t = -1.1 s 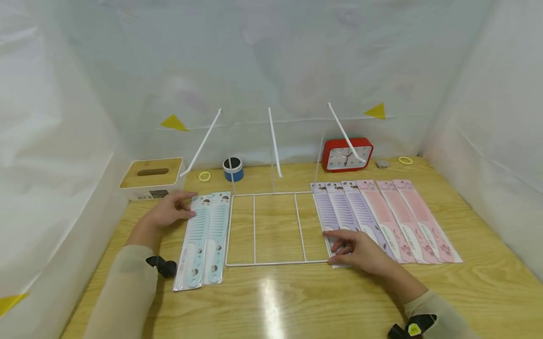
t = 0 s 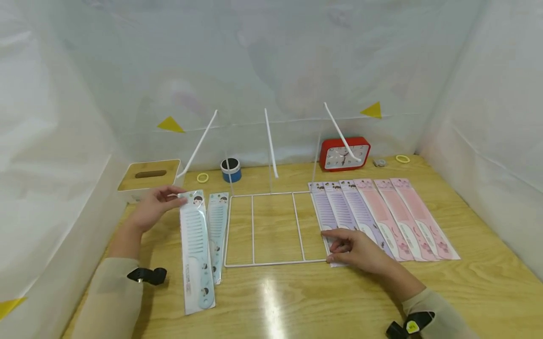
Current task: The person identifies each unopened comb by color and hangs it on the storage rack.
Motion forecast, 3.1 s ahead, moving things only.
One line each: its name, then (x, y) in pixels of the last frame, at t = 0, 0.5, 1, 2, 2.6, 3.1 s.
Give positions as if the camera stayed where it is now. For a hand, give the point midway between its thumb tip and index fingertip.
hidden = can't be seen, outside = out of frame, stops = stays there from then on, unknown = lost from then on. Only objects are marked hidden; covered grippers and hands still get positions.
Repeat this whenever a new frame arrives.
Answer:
packaged light blue comb: (197, 250) (195, 238) (191, 223) (200, 209) (217, 179) (223, 164)
left hand: (189, 198) (179, 190) (167, 183) (178, 165) (194, 138) (203, 125)

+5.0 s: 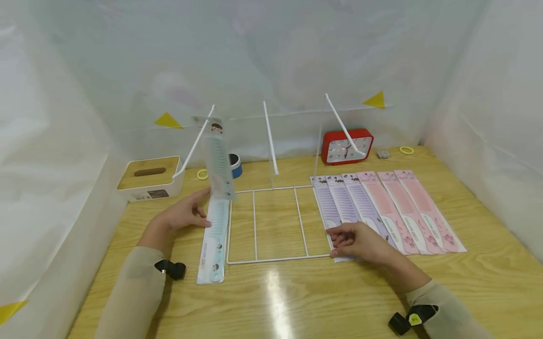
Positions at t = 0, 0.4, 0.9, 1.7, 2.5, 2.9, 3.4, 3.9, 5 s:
packaged light blue comb: (216, 235) (213, 250) (209, 267) (192, 238) (188, 226) (185, 224) (187, 227) (192, 228) (213, 181)
left hand: (214, 204) (213, 210) (205, 218) (162, 192) (156, 176) (152, 174) (156, 179) (164, 182) (189, 142)

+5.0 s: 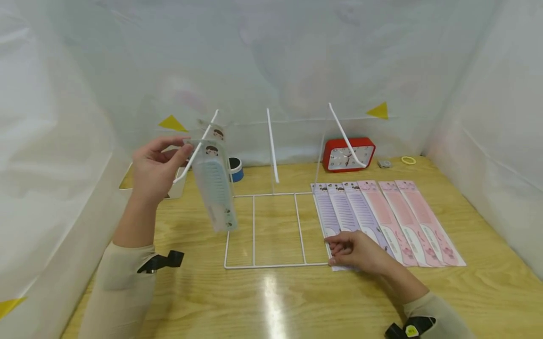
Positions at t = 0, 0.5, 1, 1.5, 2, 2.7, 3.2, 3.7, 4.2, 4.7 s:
packaged light blue comb: (215, 186) (221, 176) (210, 175) stops
packaged purple comb: (327, 222) (327, 222) (327, 222) (327, 222) (327, 222) (330, 225) (331, 226) (335, 222) (339, 223) (339, 237)
left hand: (192, 145) (196, 148) (185, 156) (198, 217) (230, 245) (234, 253) stops
right hand: (329, 251) (329, 252) (329, 241) (325, 202) (326, 194) (326, 193) (328, 183) (339, 174) (347, 170) (361, 185)

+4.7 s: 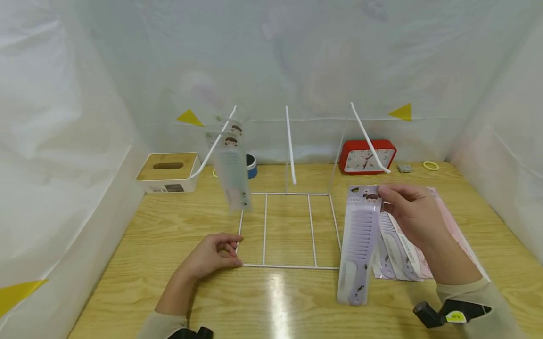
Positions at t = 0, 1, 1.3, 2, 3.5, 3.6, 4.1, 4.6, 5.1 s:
packaged purple comb: (359, 244) (303, 231) (297, 224) (290, 179) (283, 155) stops
packaged purple comb: (379, 238) (379, 238) (379, 238) (379, 238) (379, 238) (379, 238) (379, 238) (379, 238) (371, 230)
right hand: (382, 190) (324, 189) (311, 179) (301, 130) (317, 156) (322, 164) (339, 184) (354, 192) (360, 193)

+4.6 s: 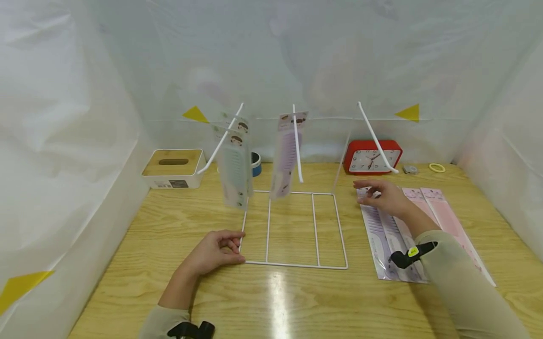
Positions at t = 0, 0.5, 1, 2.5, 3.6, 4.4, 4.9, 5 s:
packaged purple comb: (376, 232) (377, 231) (376, 235) (354, 245) (299, 220) (299, 215) (293, 183) (291, 177)
right hand: (358, 192) (364, 194) (366, 187) (359, 190) (311, 181) (310, 170) (306, 140) (307, 136)

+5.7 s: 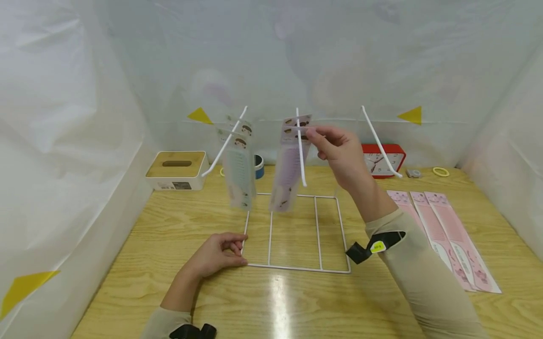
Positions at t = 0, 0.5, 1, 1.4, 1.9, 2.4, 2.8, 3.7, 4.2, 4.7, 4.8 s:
packaged purple comb: (387, 200) (387, 200) (387, 200) (387, 200) (387, 200) (403, 241) (409, 252) (394, 241) hidden (324, 242) (320, 240)
right hand: (310, 134) (326, 162) (348, 186) (368, 193) (384, 201) (385, 200) (382, 195) (385, 186) (369, 194) (325, 198) (319, 192)

